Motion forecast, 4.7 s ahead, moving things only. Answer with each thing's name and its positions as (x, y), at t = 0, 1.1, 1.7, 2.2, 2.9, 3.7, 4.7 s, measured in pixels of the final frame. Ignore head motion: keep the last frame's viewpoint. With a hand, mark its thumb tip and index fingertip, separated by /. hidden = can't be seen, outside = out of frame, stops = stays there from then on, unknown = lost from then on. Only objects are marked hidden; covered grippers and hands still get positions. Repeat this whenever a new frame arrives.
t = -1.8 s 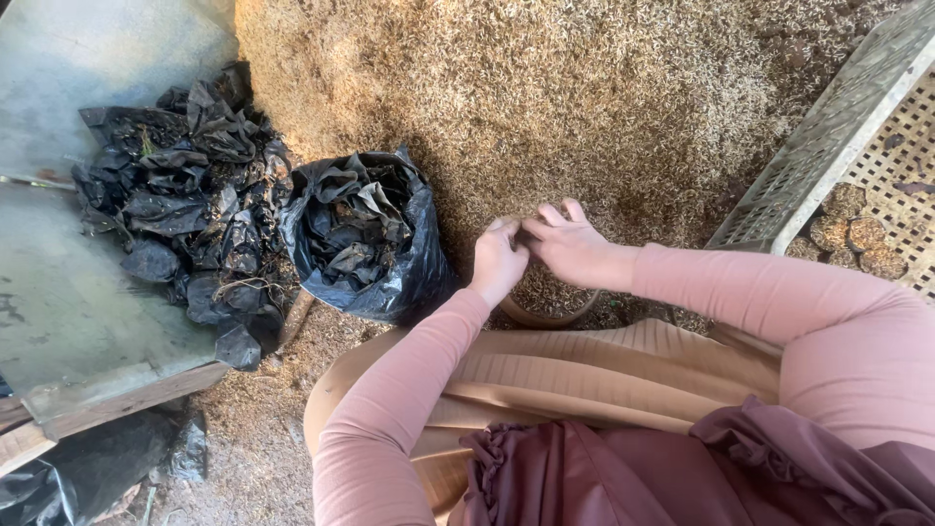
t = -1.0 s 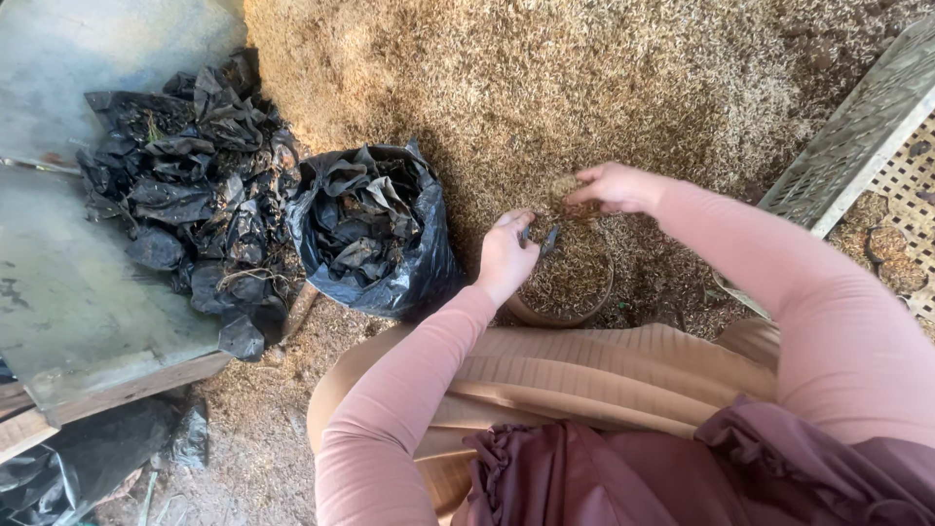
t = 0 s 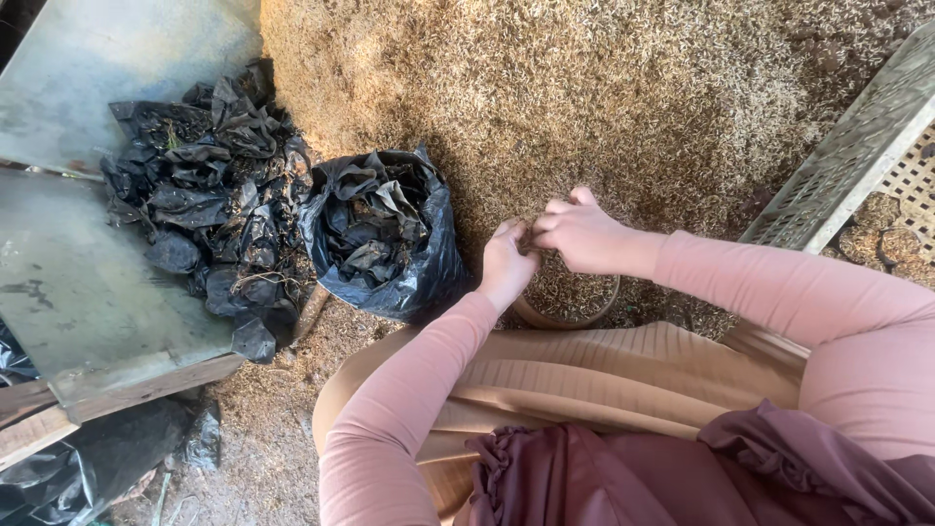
right hand: (566, 243)/(542, 248) (544, 215)/(535, 191) (557, 246)/(534, 238) (540, 246)/(535, 243) (553, 220)/(543, 224) (549, 227)/(540, 219) (557, 254)/(548, 246)

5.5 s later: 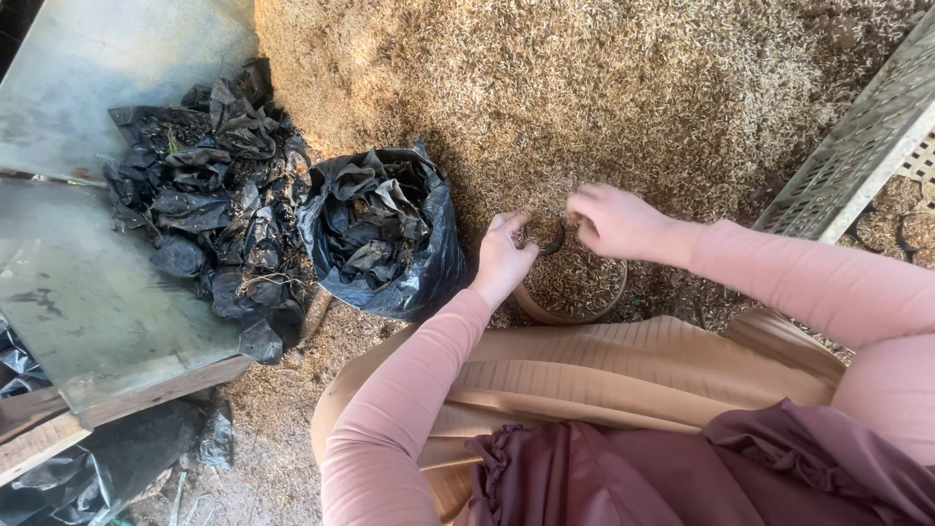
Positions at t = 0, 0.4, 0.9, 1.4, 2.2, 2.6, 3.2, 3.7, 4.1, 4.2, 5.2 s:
left hand: (532, 243)/(527, 218) (526, 232)/(519, 222) (524, 232)/(521, 226) (523, 238)/(519, 231) (527, 232)/(522, 229) (528, 234)/(521, 232) (539, 233)/(531, 231) (535, 222)/(525, 214) (549, 226)/(546, 207) (547, 227)/(546, 209) (544, 230)/(538, 213)
right hand: (582, 235)/(574, 224) (568, 234)/(568, 230) (552, 247)/(535, 232) (545, 235)/(538, 236) (565, 231)/(549, 223) (555, 254)/(547, 248) (553, 236)/(560, 231) (554, 231)/(546, 212) (559, 225)/(564, 219) (558, 226)/(566, 222) (558, 212)/(563, 213)

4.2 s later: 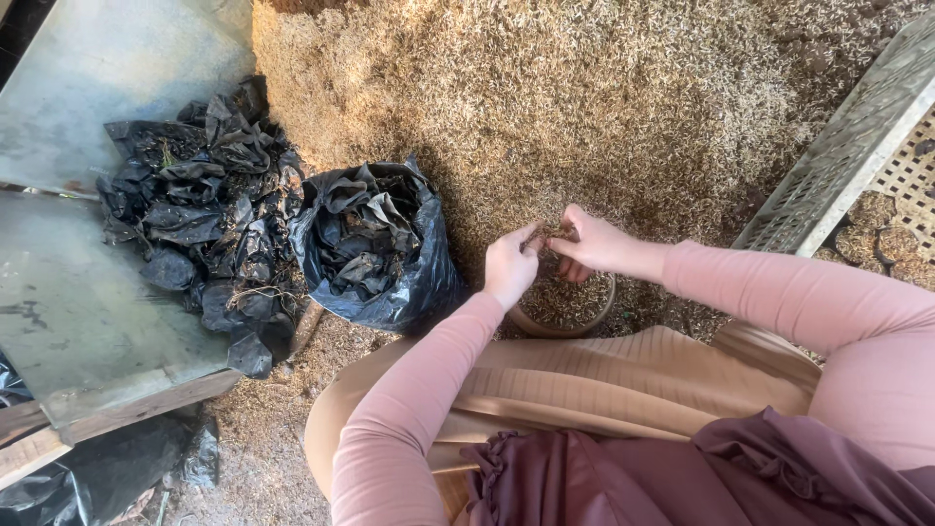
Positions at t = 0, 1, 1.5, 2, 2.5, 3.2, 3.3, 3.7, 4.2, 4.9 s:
small black polybag with soil mix: (549, 244) (552, 245) (544, 243) (546, 246) (538, 246) (540, 239) (540, 239) (535, 235) (526, 241) (540, 250)
left hand: (539, 238)/(538, 220) (537, 241)/(531, 224) (526, 242)/(522, 233) (527, 242)/(519, 242) (525, 243)/(520, 243) (495, 246)/(503, 241) (498, 233)/(509, 214) (521, 229)/(517, 224) (517, 234)/(512, 235) (527, 235)/(523, 226)
right hand: (550, 236)/(558, 233) (549, 223)/(555, 224) (555, 222)/(568, 224) (582, 252)/(572, 246) (551, 253)/(538, 250) (576, 231)/(564, 219) (580, 250)/(566, 231) (555, 231)/(541, 224) (547, 256)/(536, 252) (537, 239)/(528, 231)

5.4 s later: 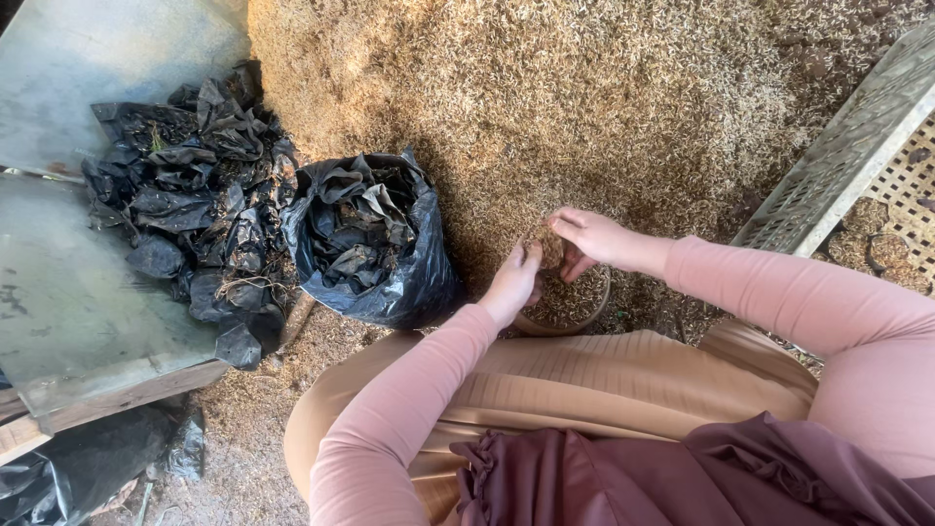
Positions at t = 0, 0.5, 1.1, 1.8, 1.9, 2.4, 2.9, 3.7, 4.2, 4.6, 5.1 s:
left hand: (533, 248)/(523, 239) (531, 237)/(527, 225) (518, 239)/(512, 238) (525, 235)/(513, 232) (532, 234)/(525, 227) (528, 233)/(527, 224) (532, 233)/(530, 220) (541, 228)/(539, 221) (533, 226)/(530, 221) (520, 221)/(518, 237) (526, 224)/(524, 226)
right hand: (550, 225)/(547, 227) (560, 253)/(568, 244) (556, 241)/(543, 236) (551, 215)/(538, 207) (542, 226)/(532, 217) (545, 228)/(545, 224) (543, 230)/(537, 214) (549, 231)/(546, 226) (554, 237)/(557, 223) (578, 278)/(556, 272) (546, 240)/(539, 236)

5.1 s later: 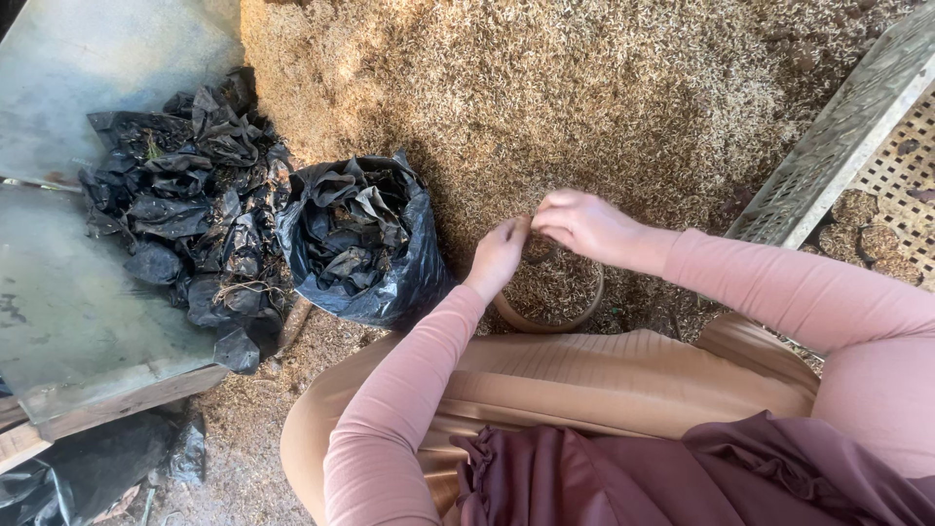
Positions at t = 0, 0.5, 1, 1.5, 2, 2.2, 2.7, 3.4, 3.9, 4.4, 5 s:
small black polybag with soil mix: (539, 241) (543, 235) (595, 190) (898, 84) (902, 206) (896, 216) (916, 213) stops
flat empty black polybag: hidden hidden hidden hidden hidden hidden hidden hidden (339, 218) (408, 228) (495, 224)
left hand: (523, 220)/(521, 222) (527, 225)/(527, 219) (578, 171)/(575, 172) (853, 93)/(824, 75) (692, 208)/(683, 218) (680, 206)/(684, 205) (611, 179)/(598, 179) (390, 242)/(386, 226) (340, 234)/(336, 217) (360, 206)/(365, 214) (466, 214)/(462, 206)
right hand: (543, 235)/(536, 232) (550, 221)/(552, 208) (600, 177)/(585, 176) (916, 75)/(874, 82) (919, 201)/(923, 192) (906, 213)/(902, 195) (898, 171)/(914, 182) (608, 290)/(587, 257) (530, 300)/(522, 287) (436, 220)/(425, 213) (533, 225)/(523, 212)

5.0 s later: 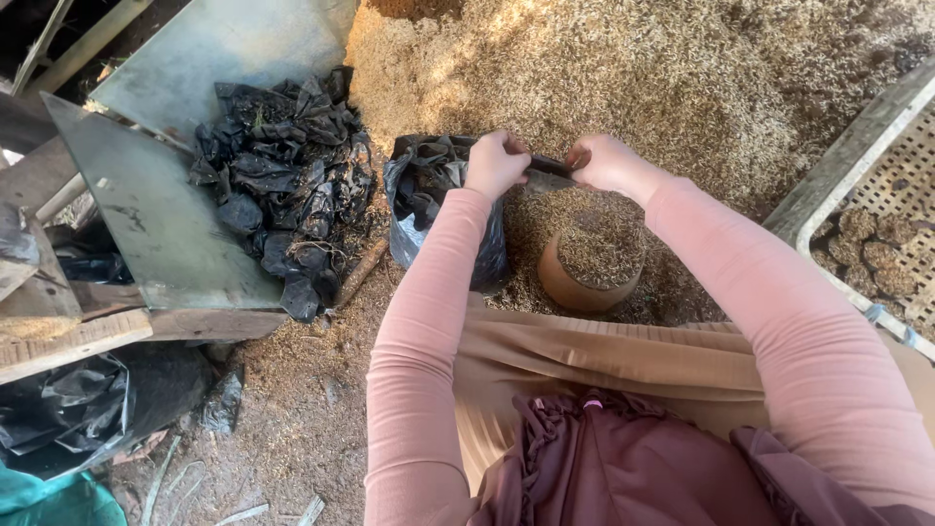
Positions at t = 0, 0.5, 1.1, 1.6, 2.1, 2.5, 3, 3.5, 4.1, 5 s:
flat empty black polybag: (546, 172) (558, 174) (563, 199) (569, 212) (566, 196) hidden hidden hidden hidden hidden
crumpled empty black polybag: hidden hidden hidden hidden hidden hidden hidden (456, 187) (455, 160) (529, 166)
left hand: (526, 159)/(524, 153) (533, 162)/(548, 151) (542, 183)/(569, 175) (551, 207)/(564, 199) (546, 173)/(544, 187) (435, 138)/(435, 135) (391, 168)/(397, 167) (384, 167)/(390, 163) (401, 188)/(408, 184) (513, 171)/(509, 158)
right hand: (577, 178)/(570, 169) (579, 168)/(581, 147) (607, 235)/(601, 231) (608, 231)/(591, 223) (588, 182)/(582, 187) (622, 165)/(606, 163) (448, 191)/(441, 195) (456, 190)/(456, 179) (467, 163)/(459, 155) (562, 159)/(549, 145)

